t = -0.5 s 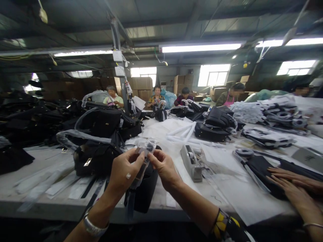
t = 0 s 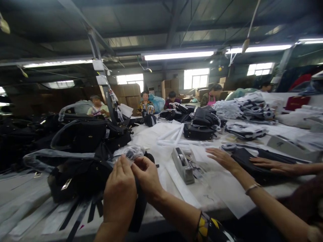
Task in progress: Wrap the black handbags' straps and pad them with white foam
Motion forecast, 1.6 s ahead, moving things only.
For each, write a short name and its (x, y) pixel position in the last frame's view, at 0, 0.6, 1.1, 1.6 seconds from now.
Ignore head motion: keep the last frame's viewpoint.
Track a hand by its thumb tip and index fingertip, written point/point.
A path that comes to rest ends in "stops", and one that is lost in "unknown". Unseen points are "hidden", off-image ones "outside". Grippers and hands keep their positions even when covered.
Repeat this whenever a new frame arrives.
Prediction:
black handbag with wrapped handle: (140, 192) (140, 190) (136, 185) (138, 186)
left hand: (125, 171)/(122, 157) (134, 162)/(131, 158) (130, 163)/(126, 157) (130, 163)/(125, 157)
right hand: (129, 163)/(132, 163) (141, 162)/(139, 160) (183, 159)/(184, 164) (187, 172)/(190, 177)

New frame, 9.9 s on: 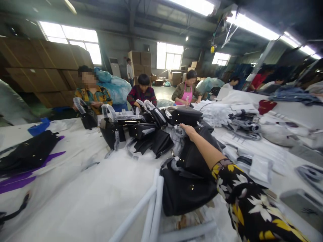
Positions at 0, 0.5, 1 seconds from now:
black handbag with wrapped handle: (198, 153) (221, 162) hidden
coiled strap in plastic wrap: (178, 136) (179, 149) hidden
right hand: (178, 127)/(180, 129) (181, 145)/(177, 151) unknown

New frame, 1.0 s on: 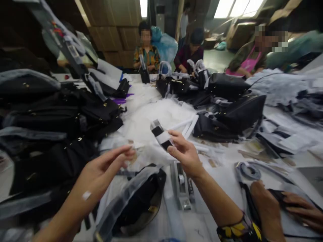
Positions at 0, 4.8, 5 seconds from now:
black handbag with wrapped handle: (140, 200) outside outside
coiled strap in plastic wrap: (161, 134) outside outside
brown cardboard strip: hidden (207, 193) (166, 241)
left hand: (130, 159)/(134, 151) outside outside
right hand: (167, 148)/(164, 140) (207, 200)/(199, 183) outside/(164, 221)

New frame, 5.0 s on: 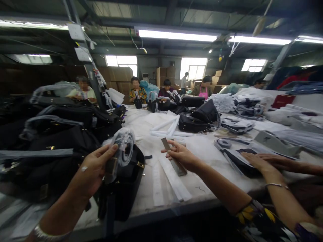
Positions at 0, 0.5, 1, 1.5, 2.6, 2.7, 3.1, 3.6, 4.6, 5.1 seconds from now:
black handbag with wrapped handle: (123, 185) (113, 214) (104, 220) (97, 222) outside (97, 241) (106, 233) (120, 215) (127, 189) (130, 180)
coiled strap in plastic wrap: (124, 147) (126, 150) (127, 154) (127, 149) (126, 154) (126, 152) (127, 153) (122, 156) (121, 158) (121, 159)
brown cardboard strip: (168, 149) (141, 164) (133, 162) hidden hidden hidden hidden hidden hidden hidden
left hand: (121, 148)/(121, 147) (127, 148)/(130, 145) (131, 153)/(133, 147) (129, 153)/(130, 144) (128, 159)/(124, 151) (127, 159)/(124, 152) (123, 163)/(125, 156) (113, 175)/(112, 154) unknown
right hand: (166, 151)/(164, 143) (135, 158)/(138, 161) (132, 162)/(128, 158) (128, 152)/(123, 151) (127, 159)/(122, 153) (128, 157)/(121, 152) (128, 157)/(126, 156) (126, 159)/(124, 168) (178, 154)/(178, 159) (184, 162)/(183, 166)

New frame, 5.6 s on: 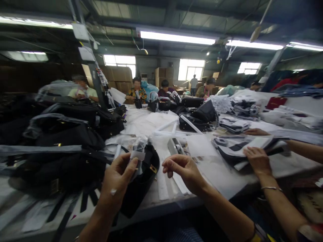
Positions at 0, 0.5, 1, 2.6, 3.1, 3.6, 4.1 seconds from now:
black handbag with wrapped handle: (140, 180) (136, 186) (134, 187) (167, 96) (188, 114) stops
black handbag with wrapped handle: (56, 176) (56, 176) (56, 176) (56, 176) (56, 176) (56, 176) (34, 188)
coiled strap in plastic wrap: (138, 151) (137, 153) (135, 155) (179, 66) hidden hidden hidden
left hand: (138, 158)/(135, 154) (137, 162)/(137, 157) (135, 160)/(132, 152) (175, 72)/(169, 71) (148, 127)/(147, 123) (56, 150)/(54, 138) (58, 107)/(49, 109)
right hand: (166, 160)/(162, 166) (138, 159)/(146, 167) (146, 153)/(145, 149) (234, 128)/(233, 123) (214, 145)/(210, 138) unknown

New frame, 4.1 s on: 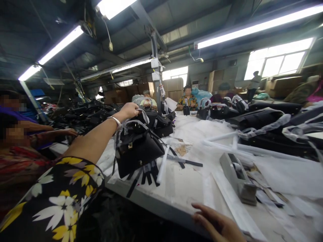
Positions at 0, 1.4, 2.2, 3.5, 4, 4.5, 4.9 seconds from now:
black handbag with wrapped handle: (139, 152) (186, 169) (193, 169) (202, 157) (202, 157) (202, 157) (190, 166)
translucent strap sleeve: hidden hidden hidden hidden hidden (191, 219) (184, 210)
left hand: (143, 112)/(140, 113) (186, 188)/(182, 180) (134, 162)/(131, 162) unknown
right hand: (195, 211)/(188, 200) (189, 161)/(188, 158) (193, 201)/(198, 201) outside (280, 158)/(265, 155) (212, 194)/(207, 187) (194, 194)/(195, 193)

